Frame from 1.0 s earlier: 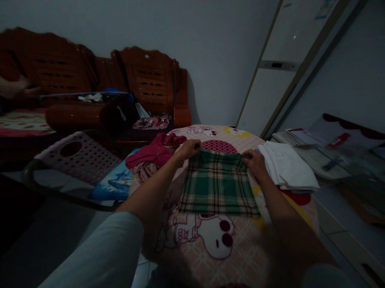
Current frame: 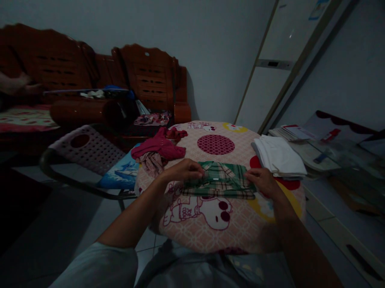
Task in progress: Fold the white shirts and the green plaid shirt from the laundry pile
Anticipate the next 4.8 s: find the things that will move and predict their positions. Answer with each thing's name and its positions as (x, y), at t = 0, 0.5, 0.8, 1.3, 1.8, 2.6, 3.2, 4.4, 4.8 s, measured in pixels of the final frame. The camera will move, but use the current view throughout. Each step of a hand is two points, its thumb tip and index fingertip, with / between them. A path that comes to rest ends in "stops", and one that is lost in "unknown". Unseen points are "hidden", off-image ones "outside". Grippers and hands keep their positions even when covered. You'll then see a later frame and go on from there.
left hand: (203, 179)/(203, 180) (213, 170)/(217, 162) (208, 158)/(211, 155) (212, 166)/(215, 164) (214, 170)/(218, 164) (215, 182)/(217, 181) stops
right hand: (245, 177)/(244, 180) (237, 167)/(237, 168) (240, 161)/(238, 162) (226, 172)/(220, 168) (225, 173)/(220, 169) (222, 179)/(220, 181) (221, 181)/(218, 182) (218, 178)/(217, 181) (220, 177)/(220, 183)

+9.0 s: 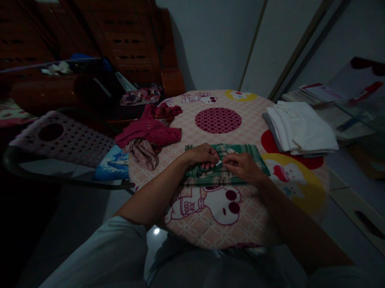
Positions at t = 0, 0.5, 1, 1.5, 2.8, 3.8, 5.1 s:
green plaid shirt: (224, 165) (224, 165) (224, 165) (223, 164) (222, 166) (230, 154) (307, 129)
left hand: (218, 164)/(217, 164) (217, 167)/(218, 165) (217, 166)/(219, 165) (218, 161)/(217, 160) (194, 152)/(195, 146) (206, 125)/(199, 119) (224, 132)/(228, 127)
right hand: (224, 165)/(224, 166) (221, 165)/(223, 166) (221, 165)/(223, 166) (223, 165)/(221, 165) (242, 153)/(240, 142) (269, 146)/(266, 142) (249, 135)/(244, 131)

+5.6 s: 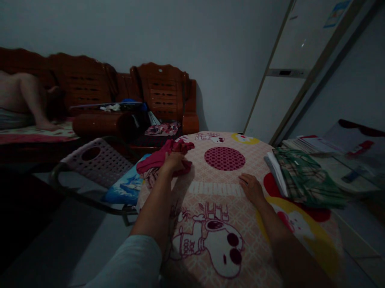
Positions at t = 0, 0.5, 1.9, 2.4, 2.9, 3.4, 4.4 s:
magenta shirt: (159, 159) (160, 159) (230, 173) stops
pale pink patterned garment: (151, 178) (151, 178) (193, 180) (189, 177) (174, 169) (165, 167) (168, 169)
right hand: (241, 181)/(237, 178) (241, 181)/(237, 178) (267, 175)/(265, 168) (267, 175)/(264, 170) stops

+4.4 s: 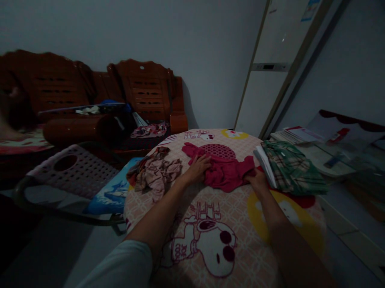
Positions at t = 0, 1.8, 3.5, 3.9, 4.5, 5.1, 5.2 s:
magenta shirt: (221, 170) (235, 189) (214, 157) (216, 158) (216, 160) (215, 167) (215, 167)
left hand: (202, 174)/(212, 167) (228, 190)/(234, 188) unknown

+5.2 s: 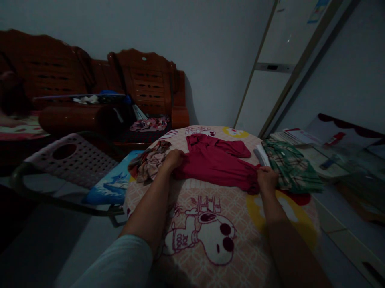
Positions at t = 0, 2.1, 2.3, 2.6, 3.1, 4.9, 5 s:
magenta shirt: (215, 163) (220, 175) (221, 177) stops
left hand: (182, 159)/(186, 158) (190, 172)/(190, 170) (192, 162)/(193, 161) (198, 166)/(199, 165) (195, 165)/(197, 164) (182, 160)/(189, 154) (183, 160)/(189, 154)
right hand: (258, 171)/(256, 169) (264, 190)/(267, 187) (254, 178)/(256, 179) (240, 170)/(237, 169) unknown

